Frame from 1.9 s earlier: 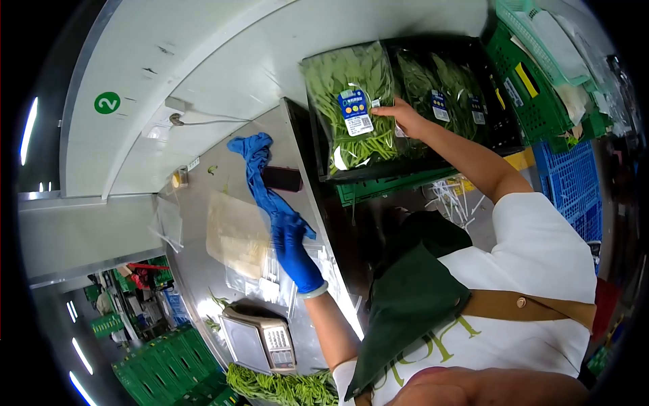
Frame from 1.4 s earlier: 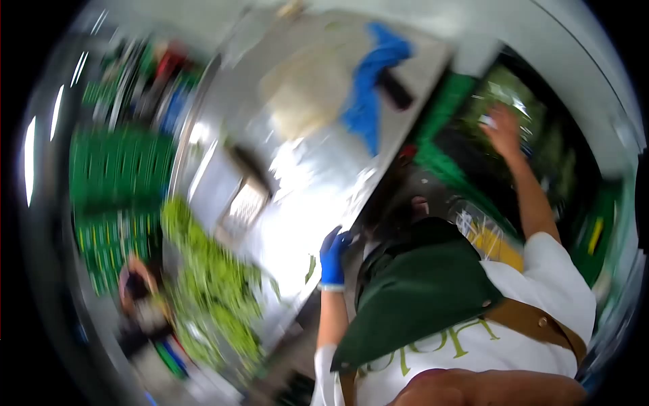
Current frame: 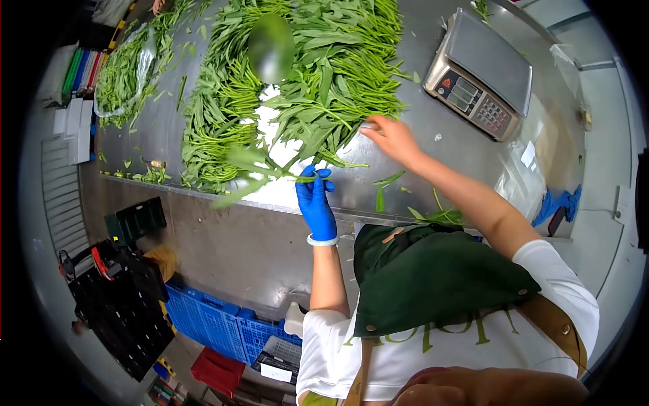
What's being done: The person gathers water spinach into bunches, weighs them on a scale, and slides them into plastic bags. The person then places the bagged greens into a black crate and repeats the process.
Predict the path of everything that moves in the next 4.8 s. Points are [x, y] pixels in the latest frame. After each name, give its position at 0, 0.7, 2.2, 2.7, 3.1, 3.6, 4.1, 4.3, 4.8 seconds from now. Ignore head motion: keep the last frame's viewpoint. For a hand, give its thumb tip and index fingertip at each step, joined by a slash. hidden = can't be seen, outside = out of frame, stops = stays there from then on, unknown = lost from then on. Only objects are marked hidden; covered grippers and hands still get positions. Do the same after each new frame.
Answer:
bunch of water spinach: [266, 176] [307, 184] [331, 125] [332, 122] [328, 122] [322, 125] [321, 123] [310, 126] [305, 115]
left hand: [320, 179]/[317, 169] [340, 171]/[347, 173] [353, 115]/[360, 108] [353, 112]/[360, 103] [353, 113]/[355, 107] [346, 119]/[345, 112] [347, 118]/[346, 110] [322, 136]/[327, 124] [300, 158]/[302, 150]
right hand: [367, 127]/[369, 124] [347, 170]/[354, 164] [371, 84]/[375, 81] [368, 97]/[374, 95] [359, 84]/[375, 59] [364, 74]/[370, 58] [352, 97]/[358, 77] [361, 66]/[363, 39] [352, 135]/[349, 119]

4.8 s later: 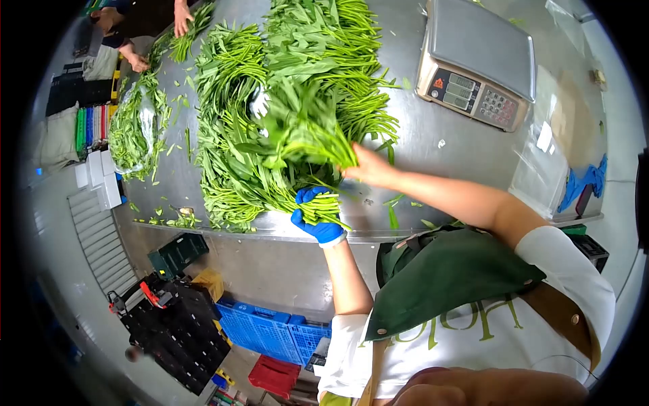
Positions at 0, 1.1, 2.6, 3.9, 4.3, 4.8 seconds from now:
bunch of water spinach: [294, 167] [495, 24] [493, 44] [501, 32] [593, 109] [566, 135]
translucent plastic wrapping sheet: [574, 117] [574, 117] [560, 142] [571, 139] [571, 139] [557, 149]
left hand: [296, 214]/[298, 204] [497, 51]/[484, 39] [472, 63]/[463, 64] [489, 35]/[478, 39] [584, 127]/[575, 114] [530, 124]/[526, 115]
right hand: [343, 174]/[339, 156] [501, 70]/[511, 69] [540, 170]/[541, 160] [503, 51]/[507, 57] [592, 144]/[596, 142] [577, 183]/[581, 178]

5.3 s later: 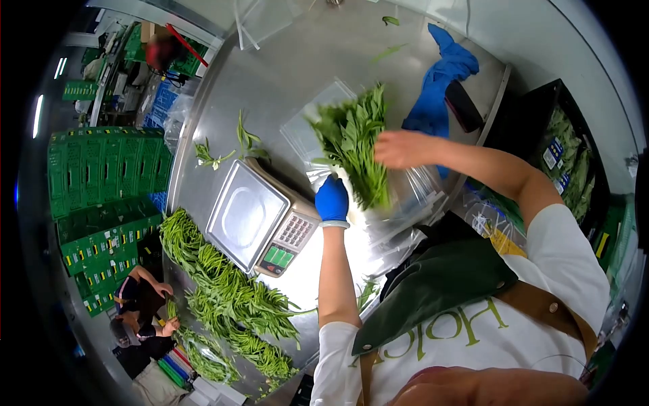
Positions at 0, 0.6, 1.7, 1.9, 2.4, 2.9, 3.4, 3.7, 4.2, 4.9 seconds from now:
bunch of water spinach: [357, 144] [408, 184] [453, 240] [461, 238] [430, 217] [392, 207] [346, 229] [358, 260] [356, 289] [358, 300]
translucent plastic wrapping sheet: [360, 162] [397, 178] [458, 241] [462, 236] [428, 212] [384, 196] [346, 217] [359, 232] [462, 224] [284, 139]
clear plastic bag with label: hidden [341, 167] [361, 164] [369, 166] [382, 180] [379, 203] [351, 255] [364, 270] [365, 300] [358, 299]
left hand: [340, 180]/[337, 178] [379, 227]/[366, 209] [385, 196]/[387, 193] [398, 196]/[400, 193] [444, 210]/[446, 193] [392, 244]/[408, 236] [317, 278]/[334, 262] [338, 299]/[353, 281] [326, 301]/[370, 312] [290, 354]/[327, 336]
right hand: [390, 162]/[391, 159] [385, 221]/[364, 210] [462, 238]/[454, 232] [458, 224]/[453, 232] [430, 188]/[420, 191] [399, 188]/[397, 177] [397, 233]/[409, 232] [402, 274]/[402, 261] unknown

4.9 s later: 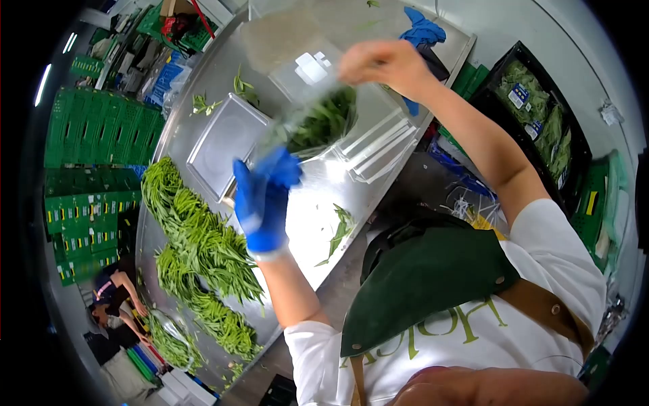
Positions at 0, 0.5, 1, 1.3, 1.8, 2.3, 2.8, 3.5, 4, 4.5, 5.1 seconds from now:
bunch of water spinach: [318, 124] [389, 169] [391, 177] [384, 178] [392, 177] [372, 168] [353, 162] [468, 84] [534, 75] [568, 102] [523, 92]
clear plastic bag with label: [318, 130] [404, 185] [406, 192] [396, 193] [401, 190] [372, 169] [353, 164] [468, 84] [534, 75] [568, 102] [523, 92]
left hand: [234, 174]/[280, 153] [397, 236]/[407, 231] [408, 251]/[408, 245] [391, 249]/[396, 243] [383, 242]/[384, 229] [354, 211]/[360, 223] [343, 210]/[337, 206] [373, 154]/[382, 149] [477, 124]/[472, 111] [455, 120]/[456, 120] [428, 157]/[429, 156]
right hand: [356, 81]/[350, 77] [454, 181]/[447, 177] [423, 259]/[421, 256] [490, 214]/[484, 210] [436, 186]/[432, 182] [419, 163]/[421, 164] [390, 170]/[388, 150] [433, 60]/[428, 53] [500, 140]/[494, 115] [561, 126]/[560, 122] [521, 114]/[526, 99]

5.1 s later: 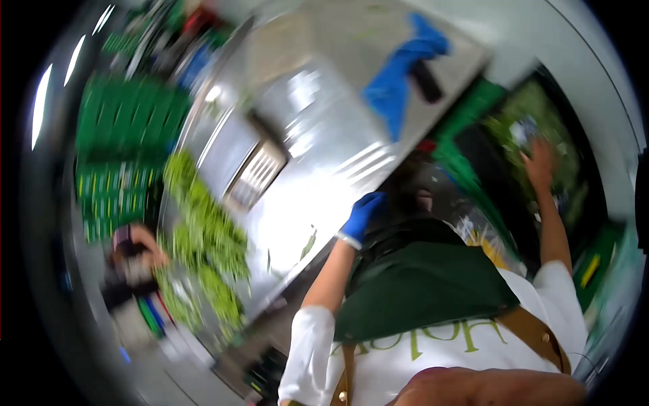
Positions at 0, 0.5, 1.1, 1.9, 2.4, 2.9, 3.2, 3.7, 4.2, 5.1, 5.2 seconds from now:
bunch of water spinach: [525, 132] [519, 153] stops
clear plastic bag with label: [525, 132] [519, 153] stops
bunch of water spinach: hidden hidden hidden [208, 228] [201, 229] [187, 220] [167, 213] [221, 150] stops
left hand: [380, 199]/[385, 196] [259, 262]/[259, 260] [212, 276]/[211, 272] [205, 232]/[203, 230] [191, 232]/[192, 230] [195, 228]/[194, 224] [204, 219]/[203, 215] [193, 213]/[190, 207] [198, 230]/[197, 225] [214, 248]/[211, 244] [216, 245]/[214, 240]
right hand: [524, 155]/[534, 137] [344, 187]/[333, 177] [249, 248]/[246, 246] [203, 224]/[198, 214] [203, 227]/[192, 217] [188, 222]/[188, 219] [165, 223]/[163, 217] [230, 171]/[223, 155] [190, 227]/[181, 223] [198, 236]/[198, 234] [209, 234]/[209, 232]

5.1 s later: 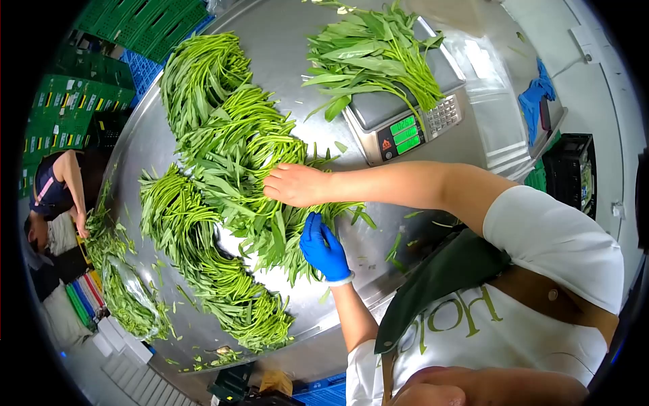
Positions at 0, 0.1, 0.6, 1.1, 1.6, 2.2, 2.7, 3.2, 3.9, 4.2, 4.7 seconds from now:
translucent plastic wrapping sheet: [444, 14] [444, 14] [444, 14] [444, 14] [444, 14] [444, 14] [444, 14] outside [494, 102] [500, 108] [500, 108]
bunch of water spinach: [377, 61] [377, 61] [377, 61] [377, 61] [377, 61] [377, 61] [377, 61] [377, 61] [377, 61] [376, 55] [480, 48]
left hand: [323, 226]/[317, 216] [320, 218]/[313, 208] [329, 215]/[322, 205] [342, 236]/[339, 228] [345, 228]/[342, 221] [359, 214]/[356, 205] [407, 230]/[402, 226] [478, 202]/[475, 193] [367, 94]/[372, 100] [372, 56]/[376, 59] [524, 80]/[505, 67]
right hand: [279, 196]/[277, 191] [294, 195]/[294, 189] [426, 59]/[430, 46] [342, 183]/[332, 176] [324, 209]/[323, 205] [428, 62]/[431, 54] [475, 48]/[478, 46] [477, 18]/[475, 21] [521, 99]/[517, 88] [445, 37]/[423, 49] [531, 86]/[524, 74]

